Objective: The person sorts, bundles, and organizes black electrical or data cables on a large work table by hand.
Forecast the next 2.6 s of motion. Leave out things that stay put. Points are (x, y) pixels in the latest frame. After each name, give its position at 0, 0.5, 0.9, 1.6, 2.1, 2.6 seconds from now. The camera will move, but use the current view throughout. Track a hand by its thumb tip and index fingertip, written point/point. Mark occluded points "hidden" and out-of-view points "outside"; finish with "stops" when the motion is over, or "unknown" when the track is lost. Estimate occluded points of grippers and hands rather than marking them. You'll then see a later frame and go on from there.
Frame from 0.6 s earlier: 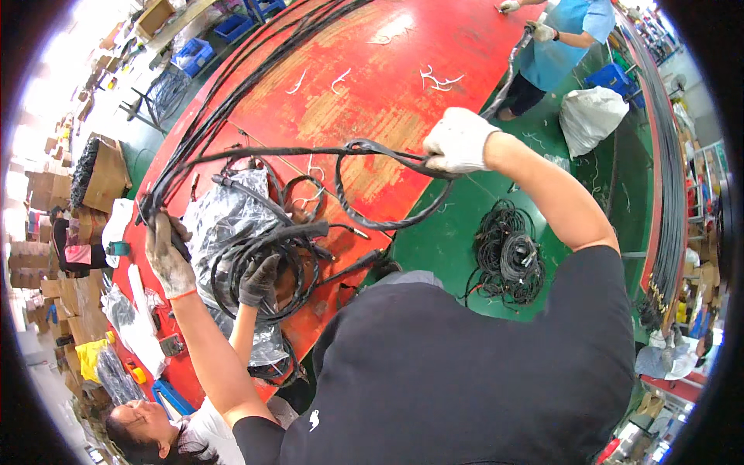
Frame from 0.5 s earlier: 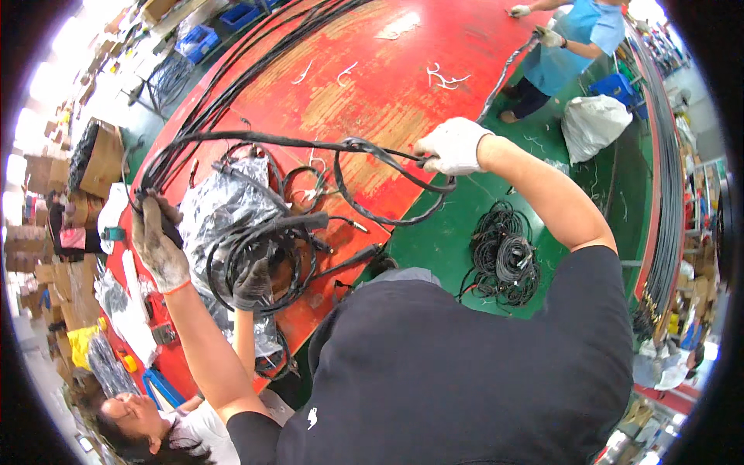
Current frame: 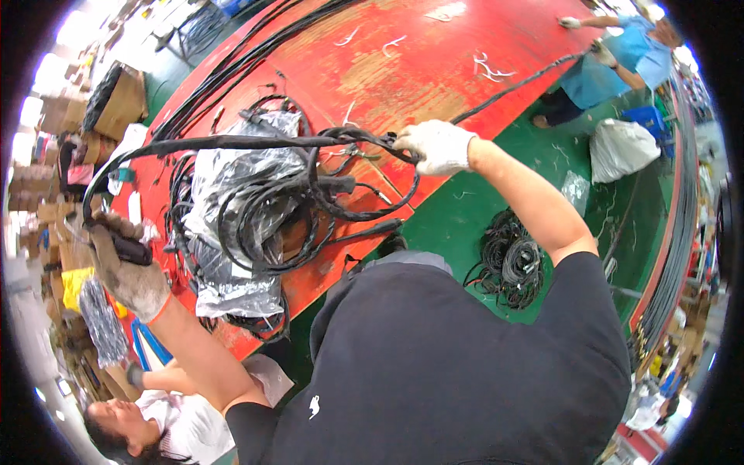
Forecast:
long black sleeved cable: (331, 139) (327, 125) (338, 152) (397, 182) (428, 195) (385, 135)
left hand: (95, 232)/(105, 213) (289, 244)/(273, 208) (368, 241)/(356, 218) (402, 222)/(389, 194) (408, 264)/(407, 248) (321, 193)/(350, 182)
right hand: (416, 163)/(404, 151) (366, 125)/(365, 128) (374, 155)/(364, 144) (390, 207)/(378, 210) (421, 121)/(413, 134) (335, 226)/(343, 195)

